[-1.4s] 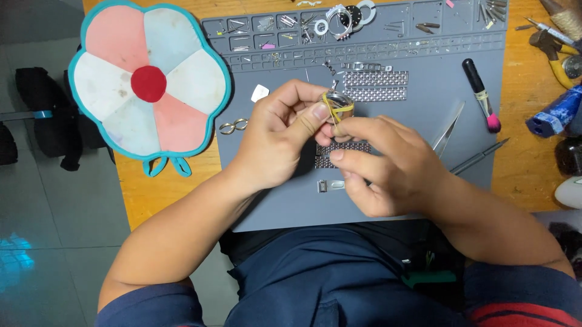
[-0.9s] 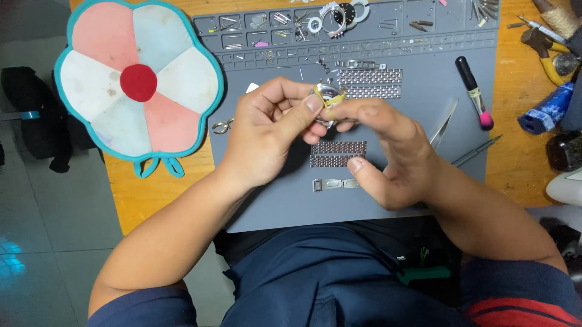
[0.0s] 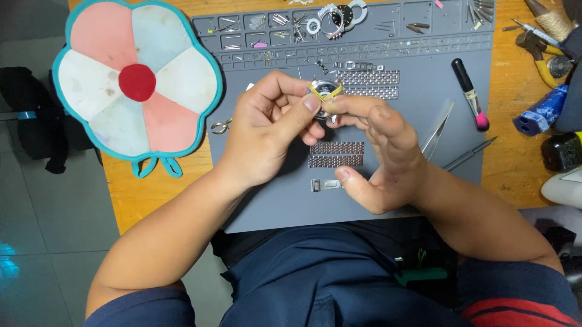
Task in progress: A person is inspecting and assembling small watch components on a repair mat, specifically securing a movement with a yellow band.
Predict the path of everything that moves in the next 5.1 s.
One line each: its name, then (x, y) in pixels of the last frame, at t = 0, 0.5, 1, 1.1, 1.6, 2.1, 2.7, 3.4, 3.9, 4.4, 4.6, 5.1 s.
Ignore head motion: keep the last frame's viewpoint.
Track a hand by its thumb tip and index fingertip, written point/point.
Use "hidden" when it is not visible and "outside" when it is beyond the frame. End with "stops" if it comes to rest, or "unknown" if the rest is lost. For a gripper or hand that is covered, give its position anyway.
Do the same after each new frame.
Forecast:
watch case wrapped with yellow band: (325, 98) (336, 106) (339, 123) (341, 125) (339, 114) (354, 114) (339, 123) (339, 123) (337, 126) (338, 128) (339, 114) (308, 89)
left hand: (316, 100)/(315, 96) (324, 112)/(323, 105) (337, 126)/(335, 120) (340, 126)/(341, 119) (331, 119)/(331, 99) (308, 141)/(308, 154) (296, 186)/(287, 197) (340, 138)/(368, 134) (345, 139)/(336, 115) (340, 138)/(338, 122) (350, 126)/(349, 106) (323, 91)/(318, 79)
right hand: (343, 164)/(379, 115) (376, 133)/(392, 88) (346, 129)/(348, 111) (352, 125)/(352, 113) (364, 126)/(354, 87) (369, 109)/(355, 99) (393, 63)/(394, 34) (402, 61)/(390, 47) (370, 91)/(365, 76) (364, 107)/(362, 87) (368, 103)/(365, 80) (359, 108)/(364, 90)

